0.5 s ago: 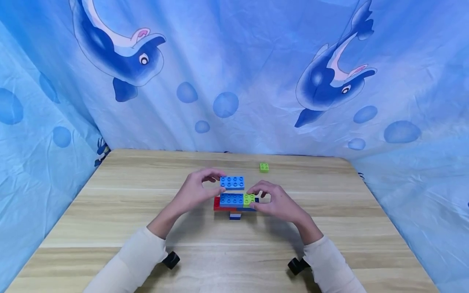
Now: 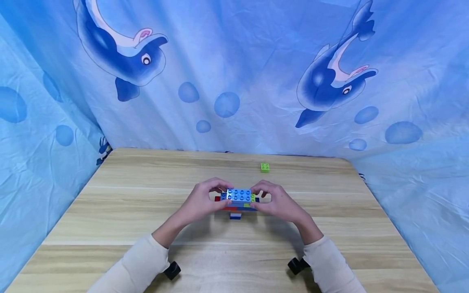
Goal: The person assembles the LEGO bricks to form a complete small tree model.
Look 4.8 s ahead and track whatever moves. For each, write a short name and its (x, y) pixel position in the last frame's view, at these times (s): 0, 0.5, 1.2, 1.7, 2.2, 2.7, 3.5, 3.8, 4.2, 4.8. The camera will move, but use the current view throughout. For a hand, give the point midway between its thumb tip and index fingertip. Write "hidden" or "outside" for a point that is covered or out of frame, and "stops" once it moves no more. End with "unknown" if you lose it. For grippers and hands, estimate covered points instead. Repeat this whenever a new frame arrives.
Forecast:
right hand: (245, 201) (244, 199) (243, 197) (243, 196) (243, 198) (247, 193) (262, 164) (262, 167) (264, 168) (262, 165)

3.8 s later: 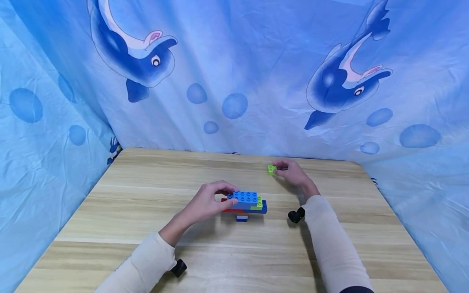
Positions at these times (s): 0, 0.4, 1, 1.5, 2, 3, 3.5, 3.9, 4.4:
blue 2x4 LEGO brick: (245, 199) (245, 199) (245, 199) (245, 198) (242, 199) (245, 201) (245, 200) (245, 201) (245, 185)
lime green 2x2 LEGO brick: (272, 169) (272, 170) (270, 166) (255, 178) (246, 194) (246, 194) (246, 194) (245, 193) (245, 177)
multicolored LEGO tree model: (243, 209) (243, 209) (243, 209) (243, 209) (243, 209) (243, 210) (243, 209) (243, 209) (244, 198)
left hand: (234, 198) (234, 197) (234, 197) (234, 197) (234, 198) (239, 194) (239, 194) (238, 193) (236, 184)
right hand: (270, 169) (271, 170) (269, 167) (254, 179) (246, 193) (244, 196) (246, 195) (245, 194) (247, 180)

